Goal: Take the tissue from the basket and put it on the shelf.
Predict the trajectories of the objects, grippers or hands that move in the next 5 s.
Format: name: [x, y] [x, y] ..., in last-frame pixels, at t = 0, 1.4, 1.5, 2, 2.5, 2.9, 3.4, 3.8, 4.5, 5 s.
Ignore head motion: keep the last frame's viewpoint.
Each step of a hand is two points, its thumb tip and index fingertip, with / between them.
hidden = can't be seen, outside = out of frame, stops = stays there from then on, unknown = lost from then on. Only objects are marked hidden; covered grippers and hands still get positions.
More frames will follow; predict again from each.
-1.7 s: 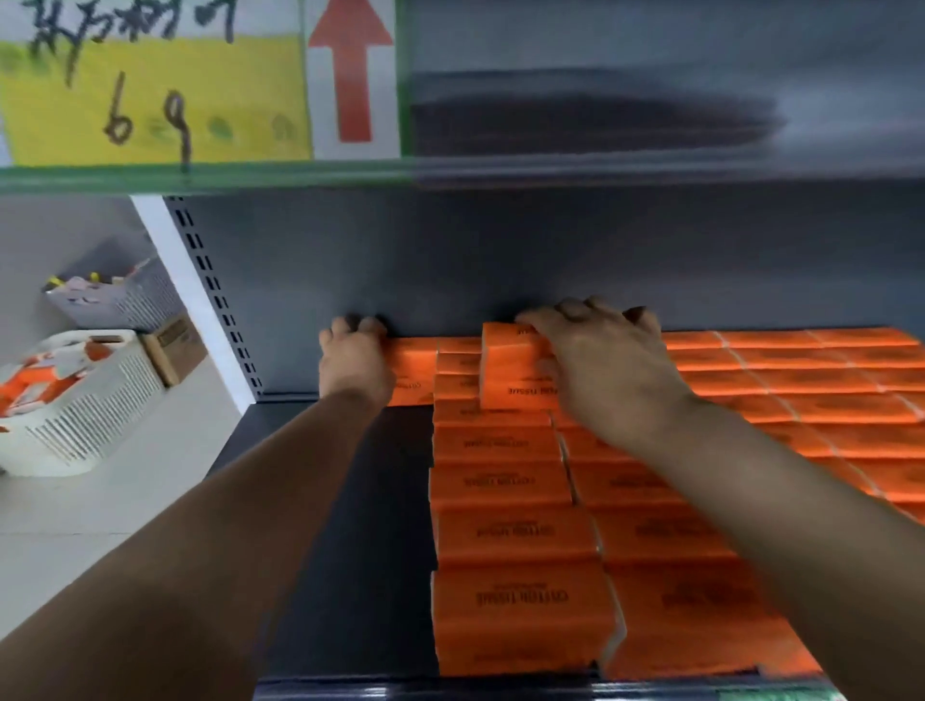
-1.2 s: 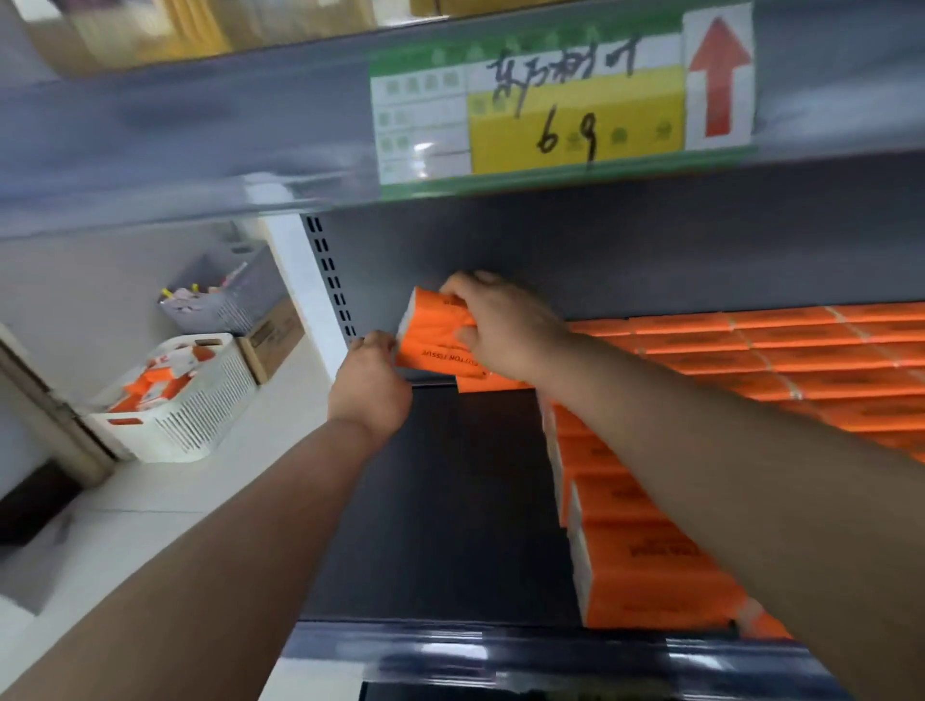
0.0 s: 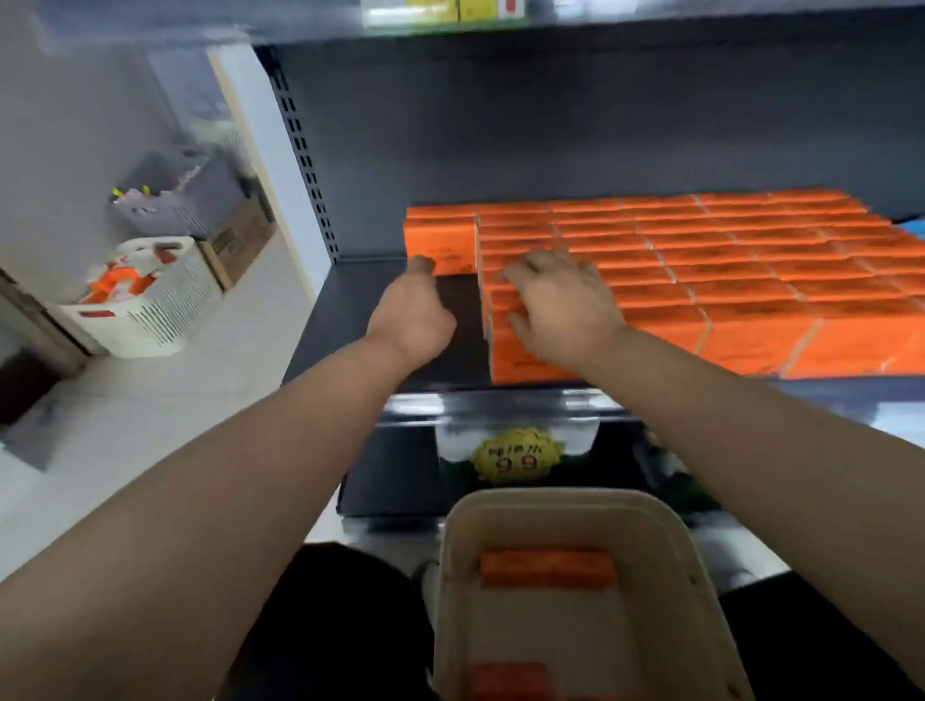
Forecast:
orange tissue pack: [513, 568] [513, 568] [513, 568] [524, 579] [535, 586] [526, 503] [451, 339] [427, 298] [446, 260] [430, 239]
orange tissue pack: [581, 568] [578, 581] [584, 584] [599, 627] [597, 590] [617, 514] [602, 301] [562, 220] [542, 219] [407, 207]
left hand: [433, 303]/[435, 284] [522, 601]/[522, 587] [518, 588]/[520, 572] [510, 570]/[510, 565] [537, 596]/[521, 567] [522, 522]/[509, 490] [429, 337]/[417, 308] [406, 289]/[406, 263] [419, 247]/[438, 221] [346, 255]/[344, 213]
right hand: [512, 311]/[502, 273] [588, 576]/[579, 561] [597, 582]/[589, 570] [604, 625]/[598, 606] [606, 584]/[602, 570] [635, 519]/[616, 472] [649, 311]/[610, 248] [609, 234]/[572, 181] [578, 210]/[542, 164] [430, 203]/[409, 164]

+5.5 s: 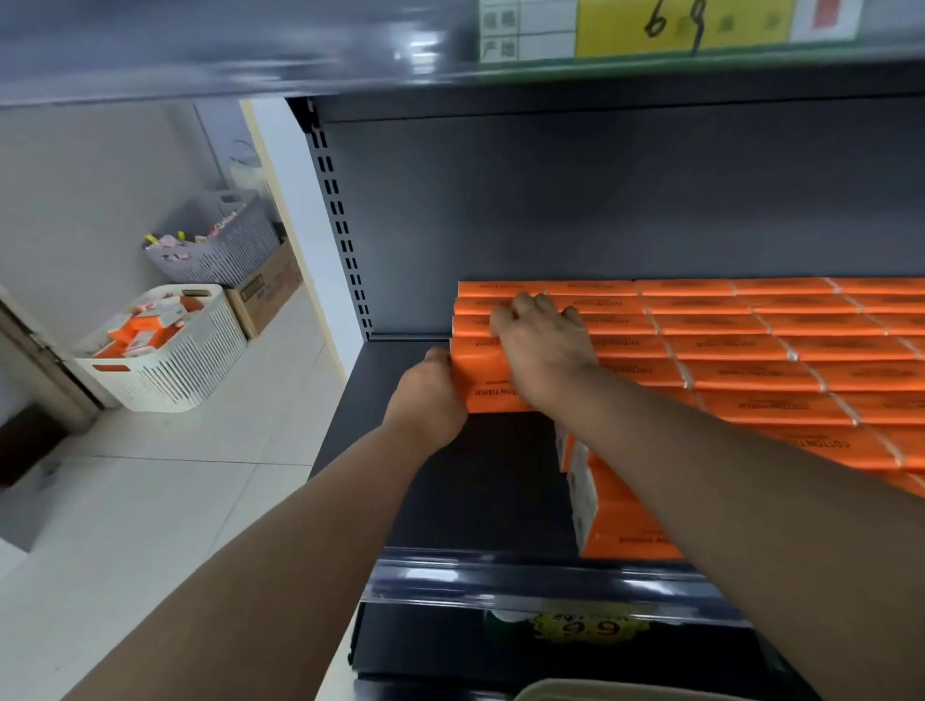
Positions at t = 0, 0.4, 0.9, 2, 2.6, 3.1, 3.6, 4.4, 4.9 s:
orange tissue pack: outside outside outside outside outside outside outside [521, 461] [506, 401]
orange tissue pack: outside outside outside outside outside outside outside [754, 438] [705, 388]
left hand: [452, 388]/[450, 373] [431, 377]/[436, 359] [559, 541]/[596, 518] outside outside outside outside [471, 492]/[453, 442] [458, 393]/[464, 353]
right hand: [528, 360]/[497, 312] [535, 365]/[522, 313] [669, 557]/[680, 514] outside outside outside outside [802, 451]/[754, 340] [761, 386]/[700, 294]

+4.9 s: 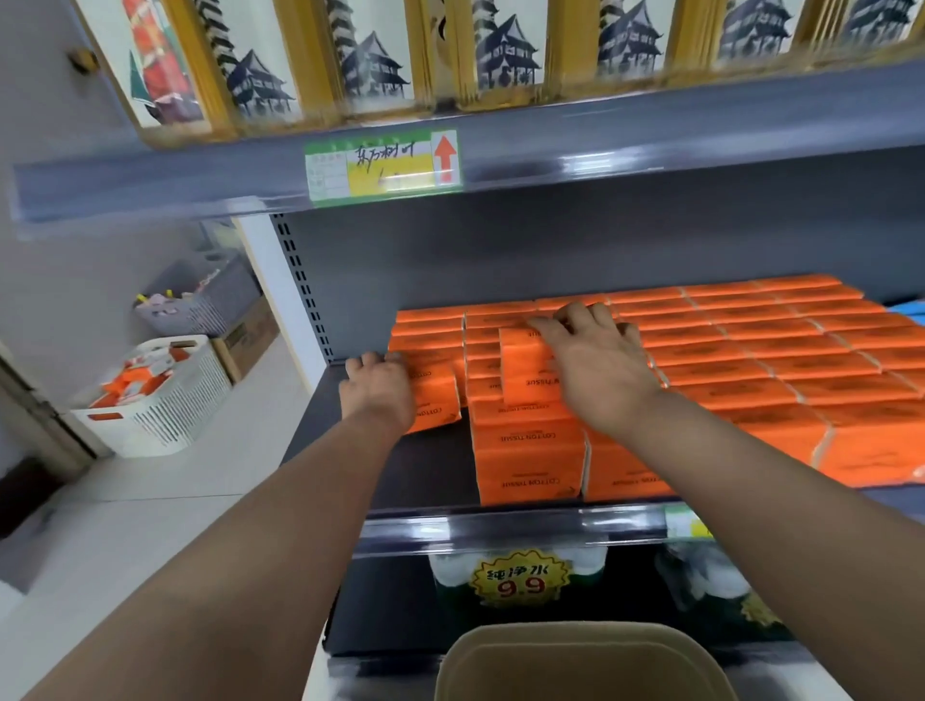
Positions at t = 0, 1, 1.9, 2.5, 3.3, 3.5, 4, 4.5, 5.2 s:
orange tissue pack: [426, 396] [422, 373] stops
orange tissue pack: [538, 364] [400, 426] [422, 404] stops
orange tissue pack: outside outside outside outside outside outside outside outside [435, 524]
orange tissue pack: outside outside outside outside outside outside outside outside [556, 574]
left hand: [383, 390]/[391, 362] [365, 432]/[364, 418] [409, 501]/[418, 466] outside outside outside outside outside [410, 533]/[392, 510]
right hand: [577, 360]/[533, 302] [432, 410]/[393, 377] [487, 537]/[467, 489] outside outside outside outside outside [557, 583]/[569, 505]

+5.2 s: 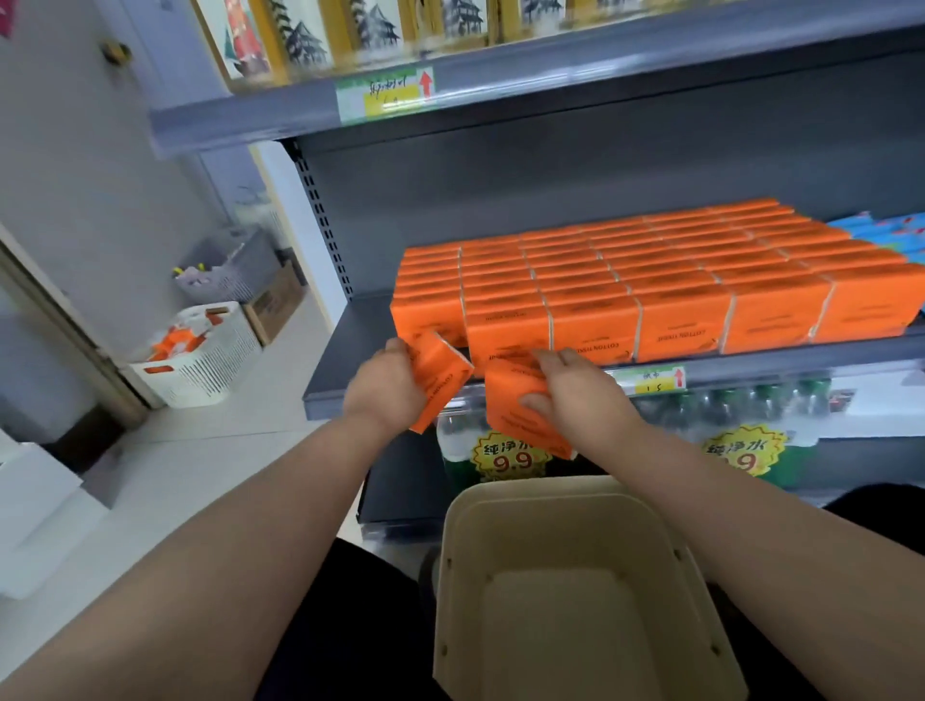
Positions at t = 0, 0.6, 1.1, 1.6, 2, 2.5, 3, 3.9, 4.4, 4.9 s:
orange tissue pack: [437, 376] [436, 336] [419, 315] [419, 315] [419, 315] [419, 315] [419, 315] hidden hidden hidden
orange tissue pack: [523, 400] [513, 364] [408, 352] [421, 351] stops
orange tissue pack: outside outside outside outside outside outside outside outside [539, 540] [523, 537]
beige plastic basket: [575, 607] [575, 607] [575, 607] [575, 607] [575, 607] [575, 607] [575, 607] [575, 607] [575, 607] [606, 624]
left hand: [418, 373]/[404, 361] [409, 327]/[423, 300] [341, 341]/[337, 304] [368, 364]/[371, 330] [382, 360]/[387, 347] [393, 350]/[392, 327] [519, 539]/[522, 532] outside [538, 555]/[516, 548] [526, 553]/[506, 541]
right hand: [519, 390]/[530, 346] [515, 352]/[510, 322] [411, 338]/[403, 308] [431, 333]/[417, 312] [447, 331]/[411, 314] [476, 361]/[435, 332] [589, 529]/[559, 502] [597, 618]/[571, 596] [618, 565]/[604, 539] [680, 573]/[665, 539]

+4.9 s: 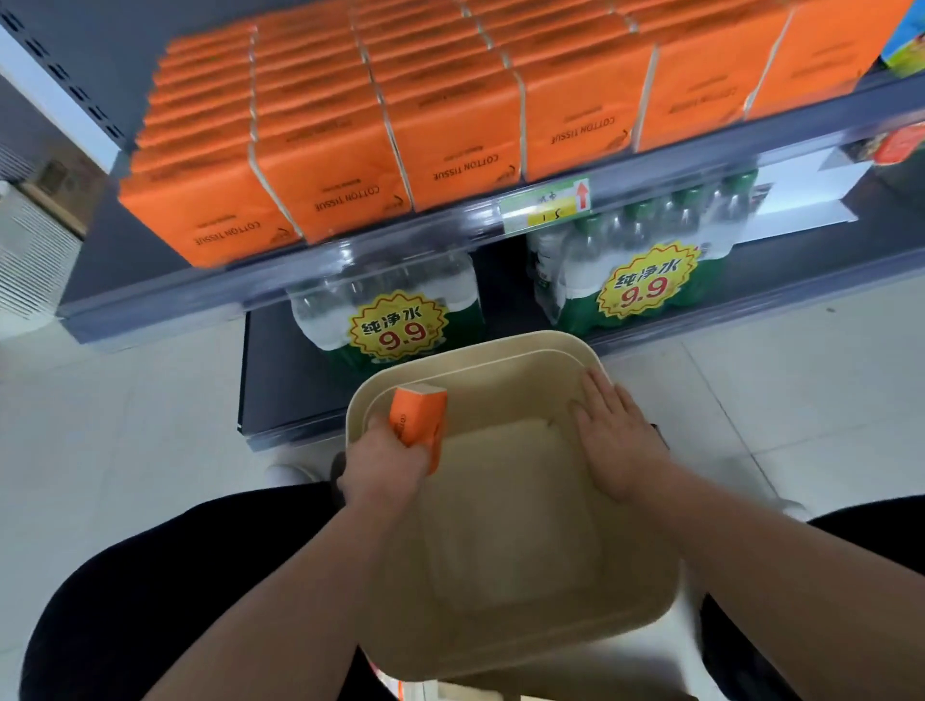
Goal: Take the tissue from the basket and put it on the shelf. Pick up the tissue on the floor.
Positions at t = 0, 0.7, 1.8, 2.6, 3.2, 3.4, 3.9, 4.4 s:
orange tissue pack: [418, 422] [612, 455] outside outside outside outside outside outside
beige plastic basket: [509, 499] [652, 495] [847, 561] stops
left hand: [421, 441]/[399, 431] [574, 463]/[563, 463] [157, 461]/[105, 442] outside outside outside outside outside
right hand: [586, 424]/[571, 390] [747, 488]/[743, 441] [363, 532]/[363, 455] [246, 684]/[236, 630] outside outside outside outside

